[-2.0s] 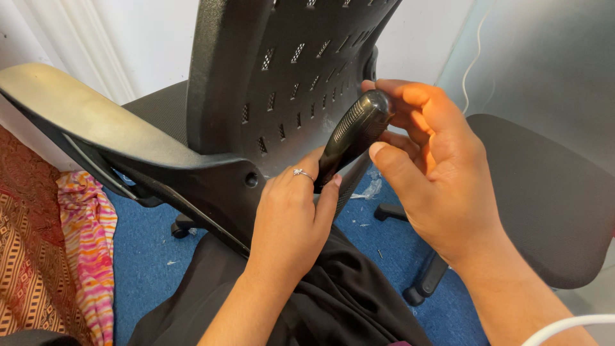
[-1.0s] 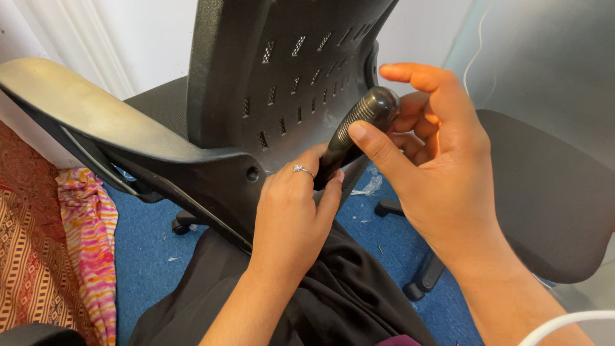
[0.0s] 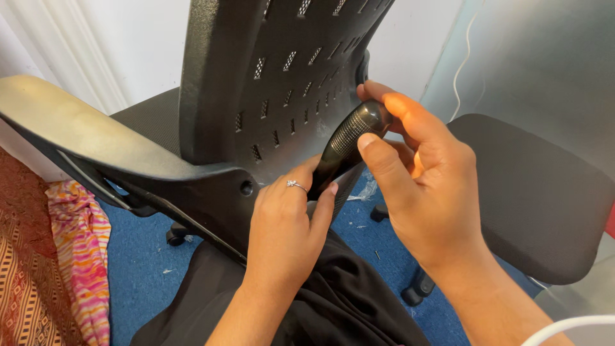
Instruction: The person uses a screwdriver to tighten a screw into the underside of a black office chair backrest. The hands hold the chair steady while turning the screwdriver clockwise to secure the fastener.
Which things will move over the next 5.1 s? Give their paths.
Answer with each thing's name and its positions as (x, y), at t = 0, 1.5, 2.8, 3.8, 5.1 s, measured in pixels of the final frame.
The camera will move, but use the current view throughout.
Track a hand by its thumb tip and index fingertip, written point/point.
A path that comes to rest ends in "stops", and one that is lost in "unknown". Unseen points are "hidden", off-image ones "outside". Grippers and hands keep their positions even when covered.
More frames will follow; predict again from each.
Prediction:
right hand: (366, 139)/(369, 94) (384, 130)/(374, 90) (396, 130)/(382, 113) (362, 137)/(387, 104) (381, 139)/(384, 95)

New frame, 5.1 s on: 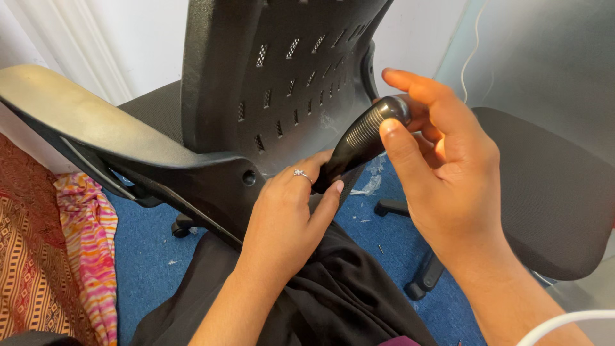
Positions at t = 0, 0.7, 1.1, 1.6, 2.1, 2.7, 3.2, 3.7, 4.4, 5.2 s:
black-handled screwdriver: (350, 152) (356, 154) (362, 168) (376, 201) (372, 222) (374, 228) (377, 231) (377, 231) (371, 213) (372, 214)
left hand: (340, 185)/(328, 152) (343, 187)/(333, 158) (351, 195)/(346, 166) (362, 219)/(355, 189) (332, 215)/(352, 217) (330, 212)/(350, 212) (332, 210)/(350, 221) (332, 212)/(356, 213) (329, 201)/(349, 202) (321, 203)/(350, 203)
right hand: (386, 128)/(389, 83) (398, 134)/(394, 88) (379, 136)/(409, 132) (395, 199)/(409, 182) (399, 232)/(437, 238) (400, 203)/(418, 249) (401, 261)/(409, 221) (403, 211)/(409, 243) (393, 190)/(418, 232) (403, 184)/(418, 231)

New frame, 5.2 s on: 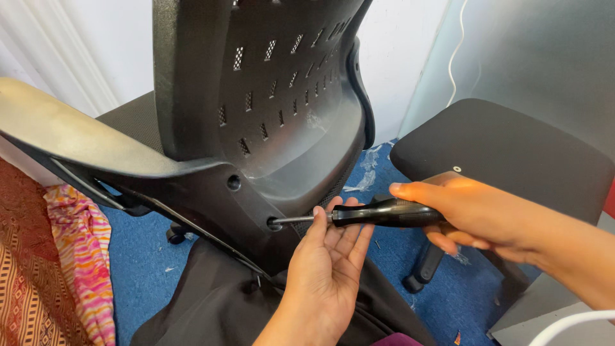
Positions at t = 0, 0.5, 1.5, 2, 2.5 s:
right hand: (393, 182)/(411, 229) (397, 243)/(400, 209) (389, 213)/(414, 205) (403, 235)/(395, 176) (387, 190)/(411, 206)

